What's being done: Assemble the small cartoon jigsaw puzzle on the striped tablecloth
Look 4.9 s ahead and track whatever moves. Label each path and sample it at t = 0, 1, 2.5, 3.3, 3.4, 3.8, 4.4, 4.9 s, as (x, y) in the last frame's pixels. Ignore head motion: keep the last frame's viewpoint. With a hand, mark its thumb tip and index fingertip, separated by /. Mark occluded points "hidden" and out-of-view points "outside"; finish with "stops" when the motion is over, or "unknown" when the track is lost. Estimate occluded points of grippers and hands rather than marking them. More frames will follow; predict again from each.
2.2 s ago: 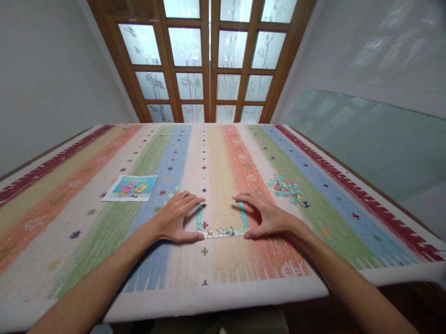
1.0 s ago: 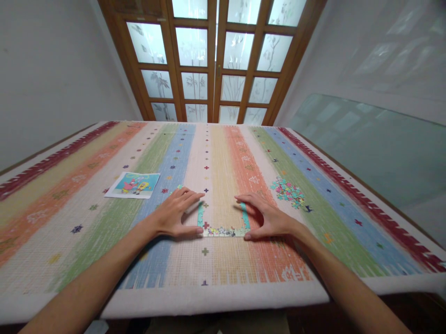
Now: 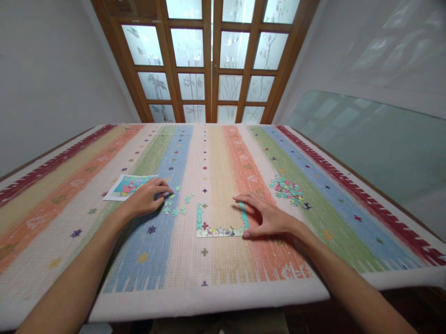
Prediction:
turquoise jigsaw piece: (171, 196) (173, 198) (179, 192) (204, 206) stops
left hand: (166, 197)/(172, 197) (170, 200)/(170, 202) (180, 193)/(180, 192) (201, 203)/(202, 205) (201, 203)/(202, 204) (202, 203)/(203, 206) (187, 197)/(190, 198) (182, 214)/(181, 210)

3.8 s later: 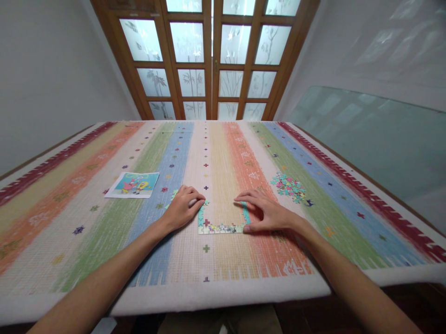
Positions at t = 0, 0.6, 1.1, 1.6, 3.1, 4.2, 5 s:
left hand: (203, 200)/(204, 203) (188, 194)/(191, 195) (183, 211)/(183, 207) (186, 211)/(186, 207) (171, 193)/(174, 194) (169, 200)/(170, 199) (176, 199)/(179, 198)

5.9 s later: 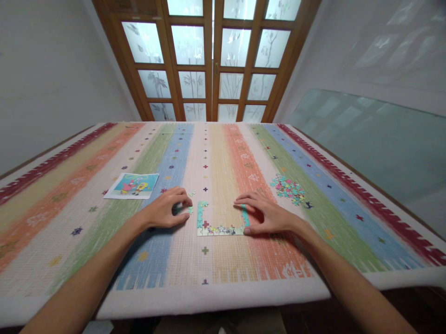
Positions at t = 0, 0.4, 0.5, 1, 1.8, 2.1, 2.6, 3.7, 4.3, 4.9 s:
turquoise jigsaw edge piece: hidden hidden hidden hidden (172, 200) (176, 199) (177, 192) (178, 196) (179, 198) (204, 201)
left hand: (188, 213)/(190, 210) (188, 213)/(187, 212) (185, 210)/(186, 208) (172, 199)/(178, 192) (172, 201)/(170, 201) (175, 201)/(173, 200) (176, 194)/(176, 194) (174, 198)/(177, 195) (179, 201)/(178, 199) (202, 203)/(202, 202)
right hand: (245, 234)/(233, 208) (245, 234)/(233, 207) (245, 234)/(233, 208) (245, 233)/(233, 208) (246, 234)/(233, 208) (245, 233)/(233, 209) (245, 233)/(233, 209) (245, 233)/(233, 208) (242, 224)/(233, 205) (206, 211)/(203, 202)

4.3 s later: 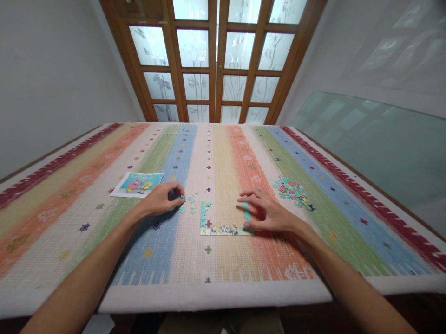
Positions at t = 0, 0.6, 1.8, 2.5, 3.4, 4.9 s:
turquoise jigsaw edge piece: (183, 198) (208, 201) (211, 203) stops
turquoise jigsaw edge piece: hidden hidden (182, 191) (193, 193) (217, 203) hidden
left hand: (183, 200)/(182, 198) (205, 202)/(206, 201) (181, 193)/(181, 193) (191, 194)/(190, 195) (191, 191)/(192, 190) (176, 208)/(172, 205)
right hand: (245, 224)/(236, 205) (209, 210)/(206, 202) (213, 206)/(213, 206) (211, 206)/(206, 197) (216, 206)/(217, 204) (217, 204)/(217, 206)

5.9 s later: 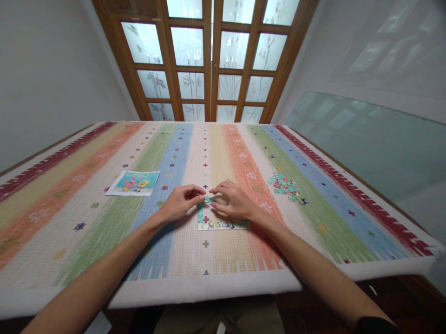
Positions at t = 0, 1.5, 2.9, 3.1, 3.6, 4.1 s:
turquoise jigsaw edge piece: (208, 195) (220, 195) (218, 199) stops
left hand: (205, 199)/(205, 197) (198, 192)/(201, 193) (197, 202)/(202, 201) stops
right hand: (212, 203)/(209, 198) (222, 201)/(219, 198) (217, 205)/(220, 200) (219, 203)/(220, 202) (220, 205)/(221, 202) (224, 202)/(225, 203)

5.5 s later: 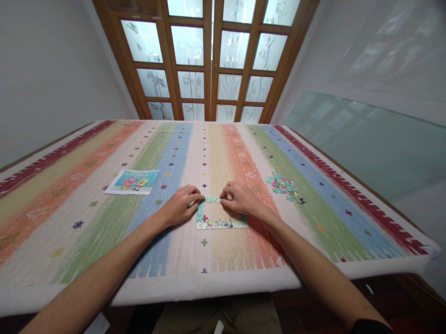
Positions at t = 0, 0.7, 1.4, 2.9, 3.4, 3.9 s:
left hand: (199, 202)/(205, 202) (198, 200)/(203, 197) (175, 189)/(180, 191) (206, 211)/(204, 206) (203, 211)/(205, 201) (180, 210)/(177, 205)
right hand: (222, 201)/(223, 202) (221, 198)/(221, 201) (228, 188)/(226, 193) (224, 200)/(221, 201) (226, 198)/(223, 199) (229, 198)/(225, 200)

